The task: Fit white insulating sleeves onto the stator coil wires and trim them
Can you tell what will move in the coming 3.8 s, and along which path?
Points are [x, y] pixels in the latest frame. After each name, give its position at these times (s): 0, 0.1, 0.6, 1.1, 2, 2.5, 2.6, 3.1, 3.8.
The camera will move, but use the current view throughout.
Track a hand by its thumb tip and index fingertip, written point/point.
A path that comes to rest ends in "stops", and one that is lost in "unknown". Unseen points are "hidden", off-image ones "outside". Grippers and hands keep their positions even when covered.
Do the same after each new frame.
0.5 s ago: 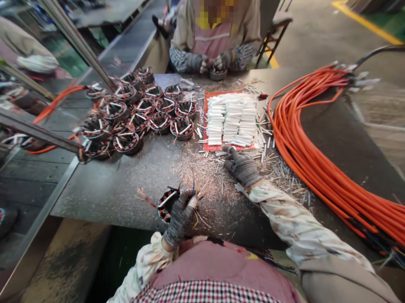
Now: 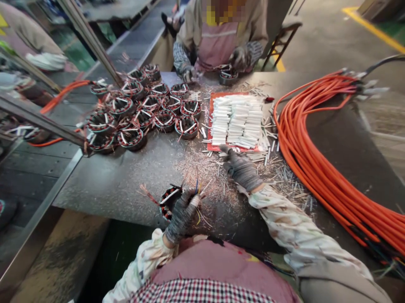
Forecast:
orange power cable: [198, 210] [198, 211] [199, 212] [197, 213] [195, 219] [197, 214] [197, 212] [197, 211] [204, 222]
left hand: [199, 197]/[200, 195] [199, 197]/[200, 195] [199, 197]/[202, 194] [199, 196]/[200, 199] [199, 199]/[196, 210] [199, 199]/[198, 195] [198, 198]/[197, 196] [193, 203]/[197, 198] [208, 211]/[206, 212]
right hand: [226, 164]/[220, 150] [224, 163]/[219, 152] [227, 162]/[222, 150] [226, 163]/[223, 150] [213, 167]/[215, 153] [218, 171]/[219, 150] [234, 154]/[233, 141] [250, 147]/[247, 132] [228, 170]/[228, 155]

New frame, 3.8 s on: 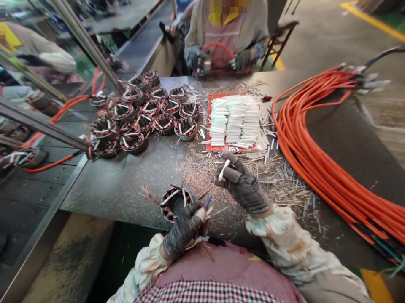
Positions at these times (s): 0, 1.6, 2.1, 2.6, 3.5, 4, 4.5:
orange power cable: [204, 221] [226, 248] [230, 250] [231, 249] [198, 243] [212, 243] [226, 245]
stator coil ring: [175, 205] [175, 205] [175, 205] [175, 205] [175, 205] [177, 214] [176, 212]
white insulating sleeve: [223, 170] [191, 197] [197, 209] [192, 221] [186, 232] [168, 210] [182, 204]
left hand: [207, 210]/[206, 212] [195, 200]/[194, 196] [198, 209]/[199, 205] [194, 220]/[197, 217] [192, 228]/[192, 229] [174, 216]/[175, 211] [191, 208]/[193, 208]
right hand: [224, 169]/[225, 154] [208, 203]/[211, 199] [207, 206]/[205, 199] unknown

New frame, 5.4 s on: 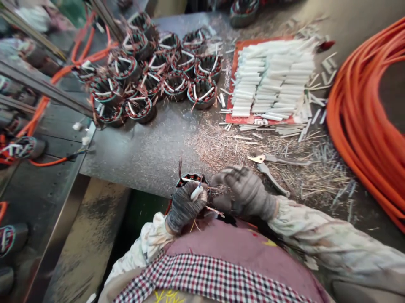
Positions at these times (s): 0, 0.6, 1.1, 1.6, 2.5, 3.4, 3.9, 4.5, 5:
orange power cable: [212, 210] [251, 227] [245, 226] [208, 210] [157, 198] [160, 197] [160, 195] [160, 195] [251, 226]
stator coil ring: [192, 188] [196, 189] [199, 193] [199, 194] [196, 191] stops
left hand: [203, 192]/[205, 193] [206, 191]/[206, 192] [208, 192]/[206, 197] [195, 194]/[193, 187] [206, 180]/[208, 175] [206, 179]/[211, 176] [206, 183]/[208, 180] [207, 183]/[209, 181] [191, 169]/[183, 169]
right hand: [216, 189]/[217, 186] [221, 190]/[214, 183] [232, 184]/[244, 208] [214, 213]/[221, 230] [213, 172]/[213, 179] [212, 183]/[221, 190] [214, 187]/[220, 199] [231, 183]/[229, 189] [257, 175]/[252, 174]

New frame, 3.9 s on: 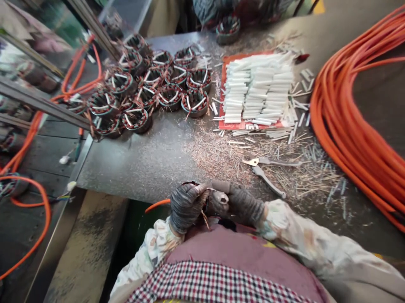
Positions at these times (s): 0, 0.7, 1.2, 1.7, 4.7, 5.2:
orange power cable: [158, 204] [158, 204] [248, 228] [248, 230] [126, 286] [45, 266]
stator coil ring: [193, 195] [193, 197] [194, 194] [188, 189] [21, 174] [21, 174]
metal cutting pliers: [262, 168] [262, 168] [265, 165] [229, 169] [247, 155] [247, 155]
left hand: [204, 188]/[206, 185] [205, 188]/[207, 186] [188, 175]/[180, 176] [195, 181]/[195, 175] [115, 228]/[124, 234] unknown
right hand: [211, 192]/[218, 204] [227, 187]/[226, 193] [252, 178]/[247, 177] [230, 188]/[224, 179] outside [171, 238]/[147, 218]

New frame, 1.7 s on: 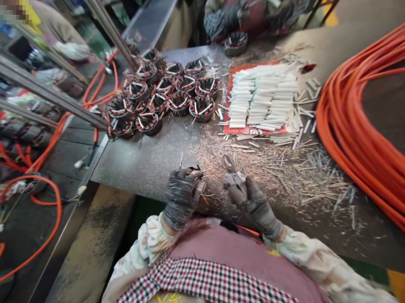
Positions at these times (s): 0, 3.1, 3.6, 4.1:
orange power cable: [248, 231] [130, 269] [65, 241] [0, 212]
stator coil ring: [192, 185] [64, 160] stops
metal cutting pliers: [232, 171] [260, 156] stops
left hand: [198, 179]/[199, 174] [124, 216]/[131, 223] unknown
right hand: [232, 187]/[227, 180] [161, 290]/[148, 293] [173, 229]/[153, 208] [170, 159]/[165, 151]

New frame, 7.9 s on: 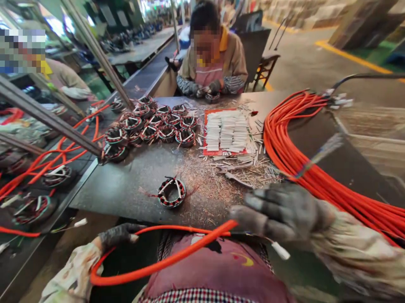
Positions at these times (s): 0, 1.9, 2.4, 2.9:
orange power cable: [130, 276] [186, 178] [189, 177] [189, 180]
white insulating sleeve: hidden hidden [201, 162] [190, 173]
left hand: [139, 241]/[144, 234] [188, 177]/[193, 184] [191, 183]/[194, 186] [193, 184]/[192, 180]

